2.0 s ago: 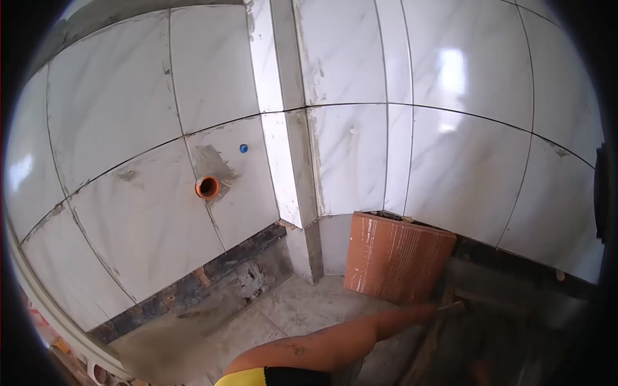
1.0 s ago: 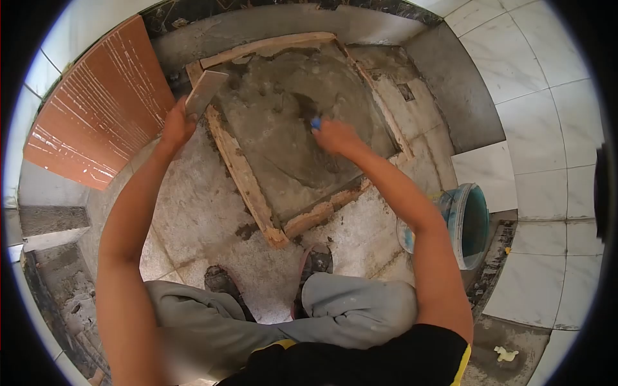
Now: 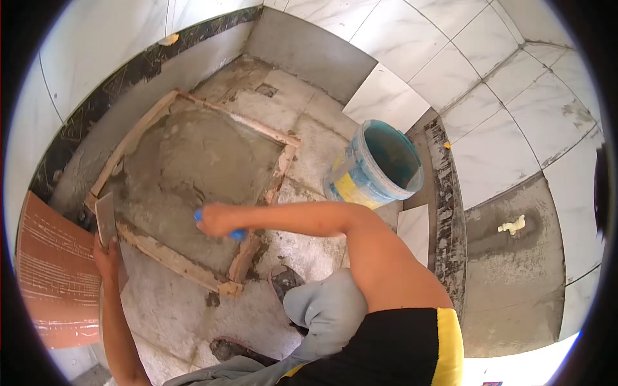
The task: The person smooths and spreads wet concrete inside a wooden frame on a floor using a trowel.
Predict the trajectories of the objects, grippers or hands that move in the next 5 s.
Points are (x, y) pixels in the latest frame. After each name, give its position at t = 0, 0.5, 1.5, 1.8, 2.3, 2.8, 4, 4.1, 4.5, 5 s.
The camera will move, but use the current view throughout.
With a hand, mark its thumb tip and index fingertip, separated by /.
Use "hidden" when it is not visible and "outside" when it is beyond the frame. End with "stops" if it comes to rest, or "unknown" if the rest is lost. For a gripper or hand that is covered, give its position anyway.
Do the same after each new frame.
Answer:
blue-handled trowel: (199, 214) (209, 186) (214, 204) (220, 193) (212, 190) (245, 165) (258, 154) (245, 161) (190, 185) (237, 183)
narrow tile strip: (108, 232) (102, 214) (137, 188) (140, 191) (169, 192) (135, 194) (119, 239) stops
left hand: (114, 239)/(105, 226) (102, 211)/(88, 195) (140, 192)/(132, 178) (143, 186)/(133, 174) (173, 186)/(162, 174) (140, 201)/(133, 191) (118, 237)/(111, 222) (120, 239)/(111, 225) (121, 242)/(111, 229) (121, 241)/(111, 230)
right hand: (202, 227)/(217, 232) (213, 196)/(219, 188) (217, 214)/(226, 219) (229, 203)/(231, 188) (226, 196)/(225, 183) (251, 177)/(256, 168) (257, 163)/(266, 167) (248, 173)/(258, 174) (203, 204)/(204, 200) (242, 199)/(247, 184)

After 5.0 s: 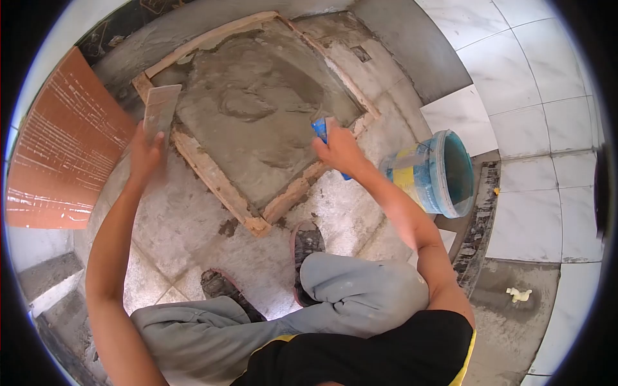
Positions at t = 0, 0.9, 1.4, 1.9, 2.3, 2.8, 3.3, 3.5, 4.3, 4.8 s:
blue-handled trowel: (318, 124) (318, 79) (303, 77) (327, 81) (312, 60) (276, 106) (322, 105) (345, 98) (323, 91) (313, 62)
right hand: (316, 142)/(327, 131) (317, 88)/(319, 91) (312, 87)/(313, 83) (335, 97)/(338, 89) (316, 68)/(320, 67) (291, 115)/(293, 111) (340, 120)/(338, 112) (349, 116)/(352, 110) (336, 106)/(337, 98) (317, 69)/(321, 72)

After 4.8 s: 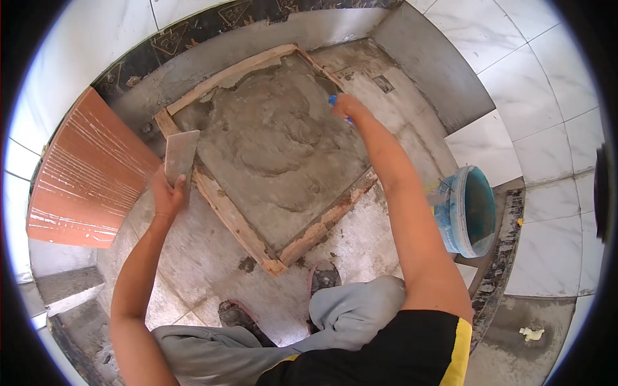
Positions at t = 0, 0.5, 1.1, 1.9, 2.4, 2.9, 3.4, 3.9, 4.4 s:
blue-handled trowel: (332, 99) (300, 120) (350, 112) (370, 137) (360, 150) (307, 134) (314, 135) (313, 152) (317, 171)
right hand: (337, 108)/(341, 110) (317, 130)/(317, 124) (356, 123)/(359, 123) (379, 150)/(381, 142) (359, 161)/(362, 167) (311, 149)/(323, 139) (316, 147)/(331, 143) (310, 159)/(326, 174) (315, 173)/(325, 187)

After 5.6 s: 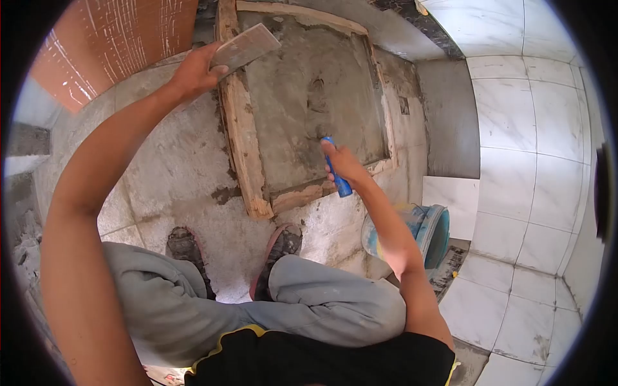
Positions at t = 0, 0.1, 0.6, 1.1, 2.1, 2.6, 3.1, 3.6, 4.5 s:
blue-handled trowel: (326, 141) (327, 115) (325, 102) (313, 108) (293, 143) (356, 156) (370, 147) (365, 151) (373, 151)
right hand: (324, 144)/(322, 163) (320, 119)/(331, 129) (323, 110)/(335, 117) (308, 112)/(314, 129) (293, 137)/(291, 159) (353, 164)/(359, 171) (365, 150)/(372, 165) (359, 155)/(363, 175) (365, 155)/(379, 168)

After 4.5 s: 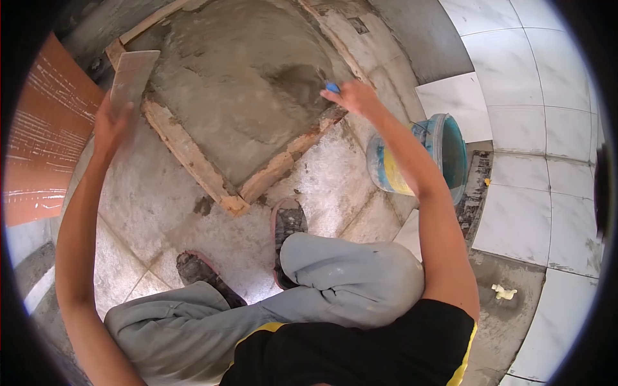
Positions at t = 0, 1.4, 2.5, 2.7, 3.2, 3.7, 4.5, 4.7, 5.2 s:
blue-handled trowel: (330, 87) (318, 102) (333, 117) (343, 111) (320, 67) (283, 94) (331, 92) (316, 115) (329, 82)
right hand: (322, 95)/(348, 101) (312, 105)/(333, 129) (333, 130)/(346, 117) (338, 120)/(351, 112) (317, 75)/(341, 74) (279, 107)/(300, 103) (323, 99)/(346, 95) (312, 123)/(341, 117) (322, 93)/(347, 86)

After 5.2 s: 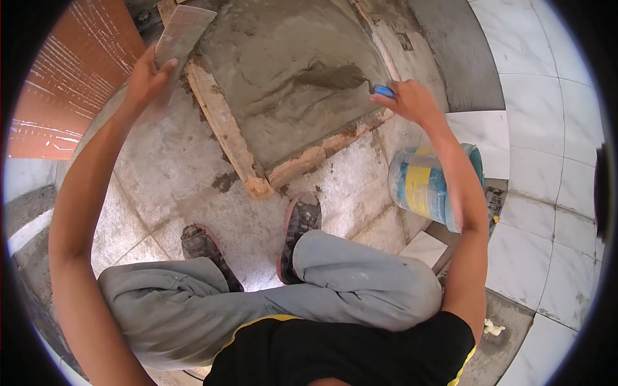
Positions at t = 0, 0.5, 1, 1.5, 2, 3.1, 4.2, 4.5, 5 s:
blue-handled trowel: (378, 90) (349, 88) (278, 110) (307, 90) (318, 76) (324, 96) (335, 91) (370, 96) (292, 26)
narrow tile strip: (172, 54) (172, 54) (170, 55) (168, 48) (261, 63) (256, 67) hidden hidden (176, 47)
left hand: (175, 59)/(171, 41) (175, 58)/(171, 41) (174, 59)/(170, 42) (172, 47)/(174, 27) (267, 64)/(268, 45) (269, 59)/(265, 46) (232, 23)/(237, 9) (199, 14)/outside (168, 71)/(164, 55)
right hand: (370, 98)/(392, 97) (343, 103)/(364, 96) (279, 123)/(293, 126) (307, 101)/(321, 108) (319, 85)/(315, 102) (347, 118)/(344, 110) (329, 106)/(335, 109) (363, 102)/(368, 108) (311, 35)/(316, 34)

